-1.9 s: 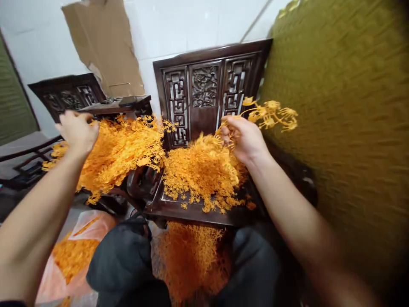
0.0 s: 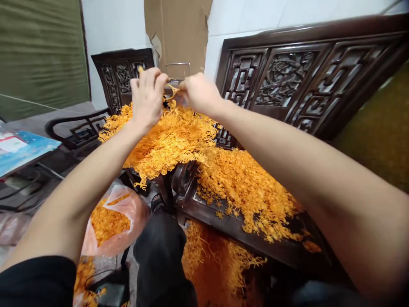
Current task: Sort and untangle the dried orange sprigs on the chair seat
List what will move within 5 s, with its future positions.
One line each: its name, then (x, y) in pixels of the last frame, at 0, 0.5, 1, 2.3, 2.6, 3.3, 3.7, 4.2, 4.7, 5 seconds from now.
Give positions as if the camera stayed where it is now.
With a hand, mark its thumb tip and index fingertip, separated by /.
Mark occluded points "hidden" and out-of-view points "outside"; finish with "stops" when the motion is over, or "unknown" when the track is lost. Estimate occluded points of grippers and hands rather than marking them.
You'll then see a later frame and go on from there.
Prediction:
orange branching sprig: (167, 96) (235, 101) (285, 162) (251, 203) (260, 209) (268, 211) (266, 208) stops
right hand: (179, 92)/(180, 92) (253, 78)/(260, 90) (283, 183)/(284, 183) unknown

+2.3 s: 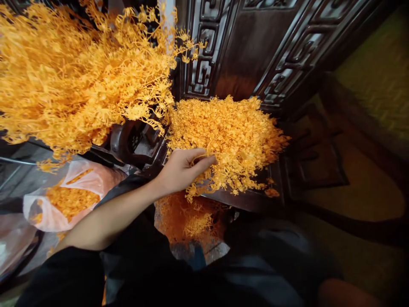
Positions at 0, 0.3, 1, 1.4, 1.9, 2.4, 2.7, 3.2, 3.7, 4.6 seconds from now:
orange branching sprig: (203, 171) (215, 176) (223, 178) (221, 174) (220, 174) (220, 174) (220, 173) (221, 175) (226, 174) (213, 186)
left hand: (218, 159)/(207, 172) (223, 167)/(207, 178) (227, 173)/(229, 170) (221, 171)/(228, 166) (219, 171)/(226, 169) (219, 172)/(224, 171) (219, 171)/(226, 169) (220, 172)/(225, 171) (225, 171)/(231, 168) (235, 158)/(226, 157)

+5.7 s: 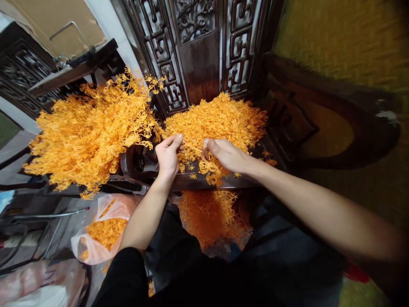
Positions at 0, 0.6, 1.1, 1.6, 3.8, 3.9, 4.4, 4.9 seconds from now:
orange branching sprig: (201, 162) (201, 155) (226, 176) (206, 168) (205, 150) (200, 145) (207, 147) (203, 149)
left hand: (184, 134)/(183, 138) (185, 132)/(185, 135) (221, 185)/(214, 155) (205, 169)/(199, 173) (197, 146)/(191, 157) (191, 144)/(183, 154) (200, 140)/(199, 149) (195, 144)/(193, 152)
right hand: (201, 146)/(209, 158) (203, 151)/(206, 157) (203, 169)/(204, 174) (201, 170)/(209, 169) (228, 94)/(224, 106) (221, 104)/(219, 110) (197, 112)/(197, 124) (223, 88)/(216, 106)

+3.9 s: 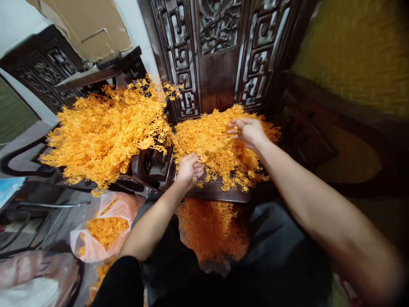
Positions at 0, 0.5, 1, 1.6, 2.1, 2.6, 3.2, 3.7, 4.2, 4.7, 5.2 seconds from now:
orange branching sprig: (214, 155) (219, 157) (217, 159) (213, 154) (213, 147) (219, 157) (226, 151) (226, 151) (216, 152) (202, 146) (204, 142)
left hand: (205, 153)/(196, 162) (214, 150)/(212, 158) (208, 154)/(206, 161) (198, 150)/(197, 152) (209, 152)/(208, 156) (208, 155)/(207, 156) (222, 152)/(221, 155) (221, 156)/(219, 158) (205, 157)/(203, 161) (187, 143)/(187, 151) (211, 139)/(204, 144)
right hand: (236, 116)/(234, 122) (212, 121)/(210, 133) (241, 100)/(232, 117) (225, 123)/(226, 116) (204, 131)/(204, 128) (226, 126)/(227, 117) (218, 115)/(223, 130) (225, 104)/(224, 123) (241, 108)/(235, 117) (226, 140)/(228, 133) (223, 146)/(226, 136)

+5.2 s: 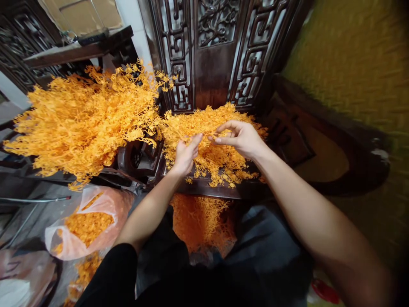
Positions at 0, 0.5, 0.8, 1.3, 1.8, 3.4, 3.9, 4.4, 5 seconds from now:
orange branching sprig: (195, 136) (195, 140) (206, 149) (214, 150) (214, 152) (194, 151) (199, 179) (202, 194) (191, 185)
left hand: (202, 134)/(195, 139) (199, 131)/(184, 138) (209, 134)/(194, 141) (224, 144)/(207, 146) (223, 156)/(209, 155) (203, 131)/(195, 136) (199, 184)/(199, 178) (196, 199)/(193, 195) (204, 191)/(195, 187)
right hand: (214, 142)/(218, 132) (220, 141)/(224, 140) (202, 141)/(213, 153) (221, 128)/(229, 139) (213, 136)/(221, 143) (199, 168)/(205, 172) unknown

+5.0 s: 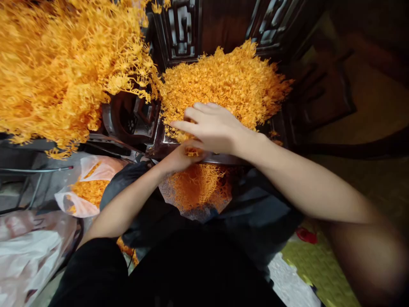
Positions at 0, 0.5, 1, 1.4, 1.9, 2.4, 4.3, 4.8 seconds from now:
orange branching sprig: (194, 151) (203, 120) (206, 120) (219, 100) (218, 105) (213, 110) hidden hidden
orange flower sprig: hidden hidden hidden hidden hidden hidden (220, 105) (207, 116)
left hand: (209, 156)/(200, 153) (213, 131)/(192, 144) (211, 127)/(189, 139) (222, 100)/(201, 116) (223, 107)/(202, 121) (217, 113)/(193, 132) (216, 126)/(206, 138) (227, 131)/(199, 141)
right hand: (182, 144)/(179, 129) (194, 84)/(206, 95) unknown

